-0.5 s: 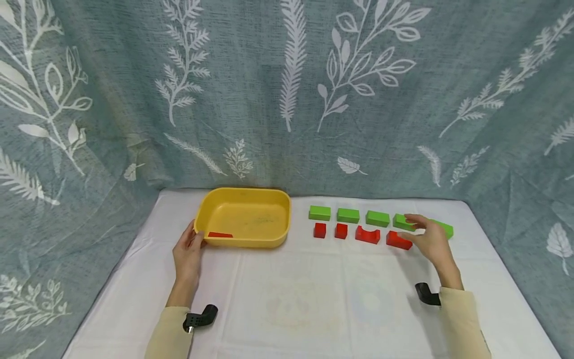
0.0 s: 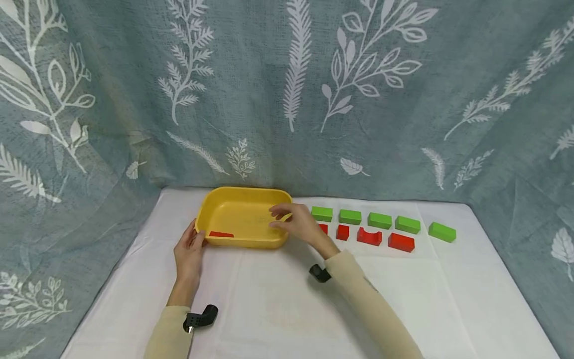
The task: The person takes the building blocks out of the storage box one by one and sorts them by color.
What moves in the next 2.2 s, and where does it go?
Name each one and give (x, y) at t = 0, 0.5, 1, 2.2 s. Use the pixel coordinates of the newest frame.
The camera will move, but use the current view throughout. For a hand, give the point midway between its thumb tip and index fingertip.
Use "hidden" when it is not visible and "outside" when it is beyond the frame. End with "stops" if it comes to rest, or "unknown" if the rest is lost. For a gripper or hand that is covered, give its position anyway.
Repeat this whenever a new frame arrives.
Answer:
right hand: (262, 217) (218, 227) (219, 222) unknown

